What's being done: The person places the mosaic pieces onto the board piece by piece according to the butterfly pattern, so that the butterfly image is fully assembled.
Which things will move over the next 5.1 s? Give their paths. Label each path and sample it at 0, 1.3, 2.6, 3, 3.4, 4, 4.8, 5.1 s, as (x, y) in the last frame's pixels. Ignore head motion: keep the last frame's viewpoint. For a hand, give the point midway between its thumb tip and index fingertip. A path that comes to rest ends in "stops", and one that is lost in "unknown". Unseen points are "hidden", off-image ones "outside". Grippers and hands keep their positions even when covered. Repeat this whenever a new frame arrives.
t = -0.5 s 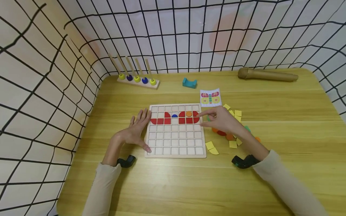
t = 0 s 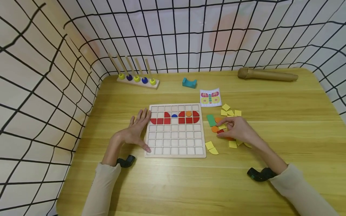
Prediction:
orange round tile: (215, 129) (201, 126) (160, 115) stops
red quarter-circle tile: (220, 132) (220, 132) (220, 132) (220, 132) (220, 132) (220, 132) (216, 133) (212, 131)
right hand: (219, 131) (202, 127) (162, 116) (163, 115) (164, 112) (211, 120) (220, 134) (217, 131)

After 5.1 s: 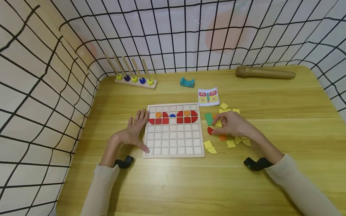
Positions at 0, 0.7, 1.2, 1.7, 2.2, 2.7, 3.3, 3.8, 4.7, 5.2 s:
red quarter-circle tile: (210, 130) (209, 129) (209, 129) (190, 120) (155, 115) (152, 115) stops
right hand: (214, 131) (212, 130) (212, 129) (192, 121) (158, 115) (155, 115) (154, 115) (166, 107) (228, 123) (239, 117)

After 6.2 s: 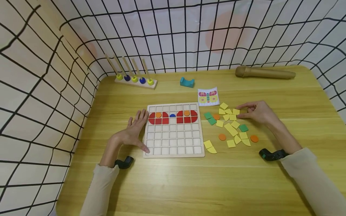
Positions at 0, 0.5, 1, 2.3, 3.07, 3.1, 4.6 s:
yellow square tile: (236, 112) (239, 109) (193, 119) (179, 127) stops
right hand: (238, 113) (239, 110) (197, 120) (182, 127) (213, 114) (213, 115) (208, 119)

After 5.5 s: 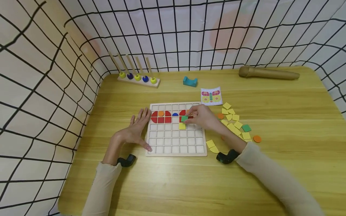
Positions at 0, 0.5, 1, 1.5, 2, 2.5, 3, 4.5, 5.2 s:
green square tile: (184, 119) (176, 119) stops
green square tile: (216, 121) (216, 121) (216, 121) (216, 121) (216, 121) (216, 121) (217, 121) (177, 126) (175, 126)
right hand: (187, 120) (178, 121) (177, 120) (176, 120) (189, 115) (218, 120) (220, 122) (180, 127) (177, 126)

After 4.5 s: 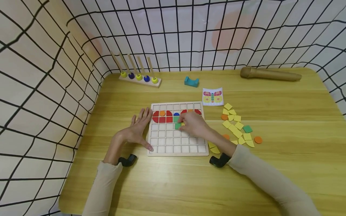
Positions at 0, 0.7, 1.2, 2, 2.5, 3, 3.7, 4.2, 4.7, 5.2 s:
green square tile: (248, 129) (248, 129) (248, 129) (247, 129) (249, 128) (215, 129) (178, 132) stops
right hand: (181, 127) (178, 126) (204, 120) (251, 128) (253, 128) (220, 130) (182, 133) stops

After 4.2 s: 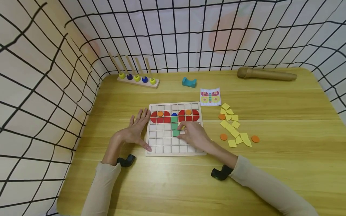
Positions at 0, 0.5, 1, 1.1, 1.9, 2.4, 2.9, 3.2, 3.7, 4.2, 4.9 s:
orange round tile: (224, 137) (224, 137) (224, 137) (224, 137) (224, 137) (224, 137) (224, 137) (224, 137) (219, 131) (185, 136) (175, 140)
right hand: (179, 134) (178, 135) (179, 134) (179, 134) (178, 134) (222, 133) (225, 138) (225, 138) (219, 131) (187, 137) (176, 141)

